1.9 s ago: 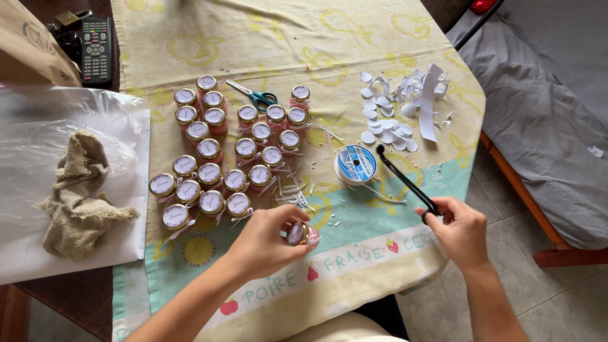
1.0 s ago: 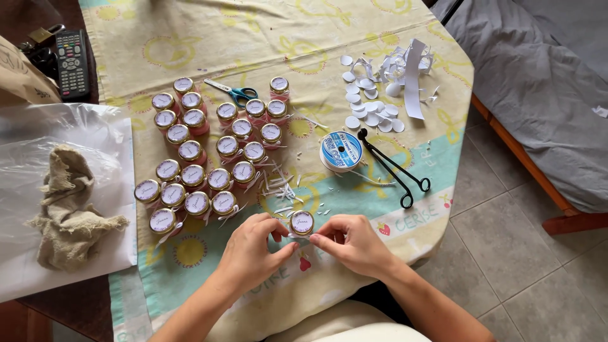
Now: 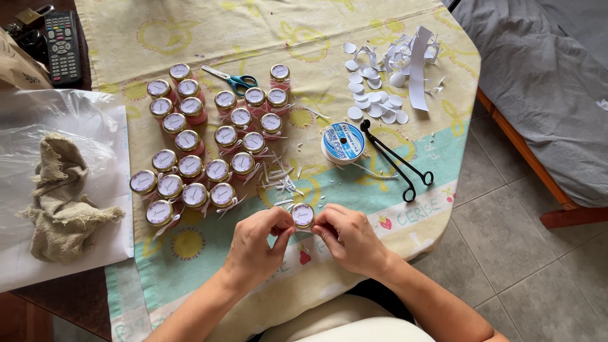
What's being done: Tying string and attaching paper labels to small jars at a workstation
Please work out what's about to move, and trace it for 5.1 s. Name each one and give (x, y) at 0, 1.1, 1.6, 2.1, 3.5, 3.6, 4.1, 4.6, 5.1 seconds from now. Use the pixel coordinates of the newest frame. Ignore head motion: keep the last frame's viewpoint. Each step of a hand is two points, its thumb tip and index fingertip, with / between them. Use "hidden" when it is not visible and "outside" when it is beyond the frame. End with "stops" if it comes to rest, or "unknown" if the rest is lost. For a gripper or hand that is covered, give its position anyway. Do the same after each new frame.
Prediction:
small pink jar with labelled gold lid: (302, 216) (303, 203) (303, 206) (306, 207) (302, 215) (302, 216) (305, 206) (307, 205) (297, 216)
left hand: (290, 228)/(289, 229) (296, 225)/(287, 214) (303, 230)/(295, 229) (296, 226)/(293, 230) (311, 235)/(296, 220) (312, 236)/(302, 213) (305, 225)/(287, 223) (305, 229)/(297, 233) (306, 236)/(303, 204)
right hand: (316, 227)/(321, 230) (305, 223)/(293, 189) (309, 220)/(297, 198) (312, 221)/(300, 197) (310, 232)/(298, 203) (312, 231)/(298, 204) (310, 224)/(303, 193) (313, 223)/(305, 193) (307, 231)/(305, 205)

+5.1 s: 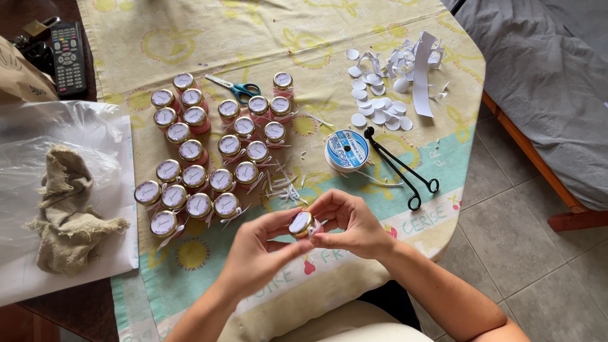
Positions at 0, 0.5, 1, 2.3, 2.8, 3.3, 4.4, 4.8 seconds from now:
small pink jar with labelled gold lid: (303, 225) (301, 228) (300, 228) (310, 227) (313, 222) (312, 220) (313, 228) (315, 221)
left hand: (312, 246)/(309, 213) (303, 236)/(300, 210) (303, 238)/(300, 222) (319, 245)/(306, 214) (308, 235)/(315, 219) (313, 238)/(309, 233) (303, 232)/(306, 226) (313, 239)/(306, 225)
right hand: (312, 241)/(310, 214) (304, 224)/(298, 215) (307, 227)/(306, 229) (324, 238)/(325, 194) (320, 244)/(318, 201) (313, 246)/(323, 202) (319, 243)/(313, 222) (320, 237)/(319, 215)

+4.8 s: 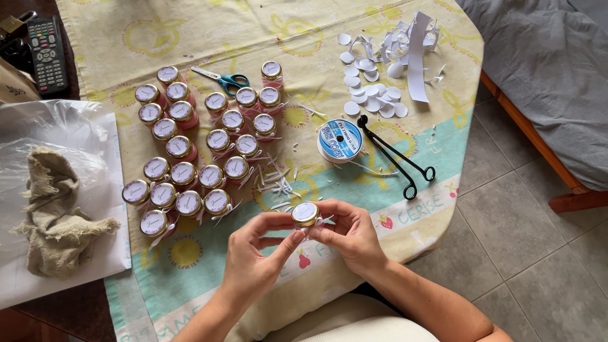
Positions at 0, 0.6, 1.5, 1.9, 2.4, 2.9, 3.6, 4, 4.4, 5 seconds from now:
small pink jar with labelled gold lid: (305, 216) (304, 224) (303, 224) (305, 226) (302, 222) (298, 217) (298, 222) (294, 207) (199, 52) (197, 68)
small pink jar with labelled gold lid: (177, 90) (177, 90) (177, 90) (177, 90) (177, 90) (177, 90) (177, 90) (177, 90) (177, 90) (196, 88)
left hand: (303, 235)/(296, 221) (298, 234)/(293, 235) (303, 240)/(297, 243) (295, 240)/(298, 250) (301, 248)/(292, 222) (303, 234)/(283, 198) (302, 238)/(283, 193) (312, 247)/(262, 188) (289, 229)/(281, 201) (286, 230)/(286, 211)
right hand: (311, 232)/(309, 209) (308, 239)/(308, 213) (315, 234)/(319, 235) (316, 236)/(314, 233) (321, 240)/(317, 211) (311, 231)/(315, 214) (314, 233)/(309, 211) (293, 221)/(287, 207) (193, 67)/(196, 49) (179, 87)/(159, 96)

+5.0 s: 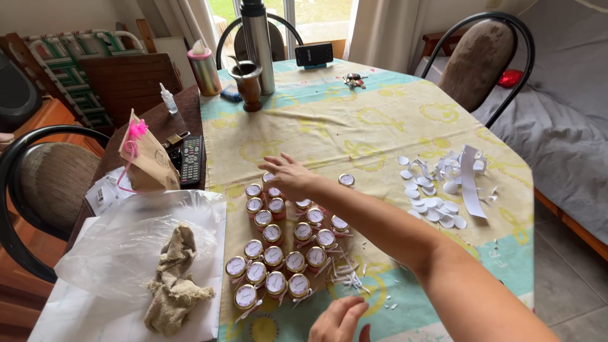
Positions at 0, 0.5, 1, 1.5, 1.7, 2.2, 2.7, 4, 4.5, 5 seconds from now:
black wick trimmer scissors: (467, 264) (467, 264) (467, 264) (467, 264) (467, 264) (467, 264) (467, 264) (467, 264) (464, 256) (463, 310)
small pink jar with labelled gold lid: (294, 190) (309, 190) (306, 196) (347, 190) (383, 276) outside stops
length of thin white ribbon: (445, 277) (445, 277) hidden hidden hidden (442, 274) (393, 201) (364, 338) (354, 336) (321, 327)
left hand: (365, 323)/(367, 304) (355, 316)/(356, 297) (358, 314)/(358, 297) (356, 314)/(359, 297) (352, 305)/(353, 292) (356, 299)/(361, 289) (352, 290)/(358, 284) (382, 263)/(382, 259) (382, 266)/(389, 263) (383, 266)/(401, 258)
right hand: (279, 188)/(263, 193) (320, 190)/(306, 180) (307, 205)/(307, 195) (344, 202)/(336, 177) (387, 299)/(376, 261) (432, 278)/(442, 264) (389, 190)/(391, 189) (499, 309)/(504, 288) (493, 292)/(491, 276) (507, 340)/(480, 340)

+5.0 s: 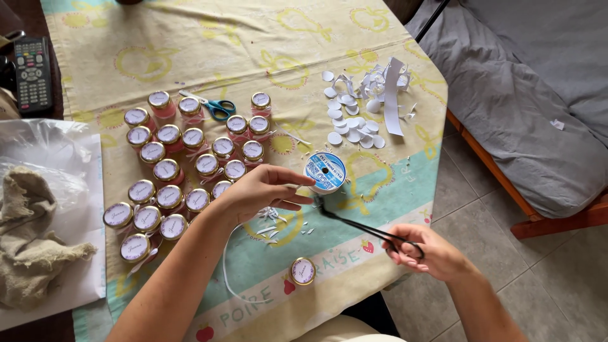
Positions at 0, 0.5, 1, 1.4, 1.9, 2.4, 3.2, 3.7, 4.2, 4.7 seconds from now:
black wick trimmer scissors: (369, 229) (352, 221) (348, 219) (382, 183) stops
small pink jar with labelled gold lid: (303, 272) (303, 272) (303, 272) (303, 272) (303, 272) (305, 274) (299, 260) (304, 266) stops
length of thin white ribbon: (225, 266) (228, 265) (230, 264) (235, 269) (317, 233) (390, 201) (352, 221) (323, 259) (295, 244) (296, 297)
left hand: (295, 194)/(315, 184) (299, 198)/(315, 173) (304, 201)/(316, 171) (304, 197)/(313, 161) (274, 213)/(280, 171) (316, 290)/(307, 262) (292, 270)/(297, 247) (323, 270)/(325, 260) (261, 250)/(259, 257) (298, 297)/(298, 304)
right hand: (404, 247)/(384, 248) (385, 234)/(370, 242) (372, 240)/(370, 242) (404, 211)/(404, 198) (317, 268)/(304, 267) (405, 221)/(398, 217) (383, 241)/(374, 238) (331, 265)/(326, 265) (322, 241)/(329, 242) (310, 299)/(316, 299)

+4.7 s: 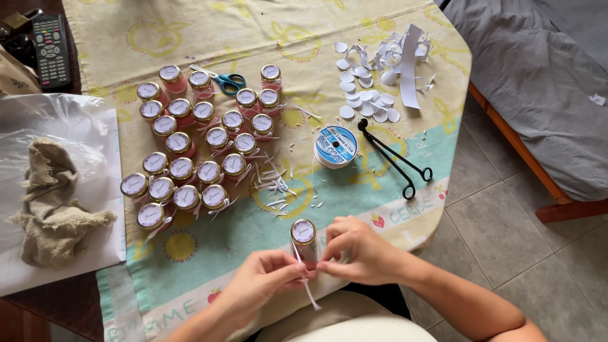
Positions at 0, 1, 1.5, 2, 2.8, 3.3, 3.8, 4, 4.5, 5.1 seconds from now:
small pink jar with labelled gold lid: (303, 232) (303, 232) (303, 232) (303, 232) (303, 232) (303, 232) (303, 232) (303, 232) (303, 232) (309, 220)
length of thin white ribbon: (302, 266) (304, 254) (304, 252) (305, 253) (306, 252) (309, 251) (306, 251) (304, 251) (308, 242) (307, 237)
left hand: (304, 266)/(304, 273) (307, 254)/(311, 259) (306, 253)/(310, 261) (309, 252)/(314, 261) (313, 260)/(315, 259) (307, 274)/(311, 273) (303, 250)/(308, 235) (294, 252)/(302, 238) (299, 250)/(302, 252) (289, 244)/(291, 249)
right hand: (315, 267)/(321, 268) (301, 297)/(313, 272) (314, 271)/(308, 257) (311, 268)/(313, 261) (317, 269)/(313, 257) (318, 253)/(309, 248) (310, 250)/(311, 250) (311, 250)/(310, 248) (317, 239)/(324, 235) (324, 234)/(326, 232)

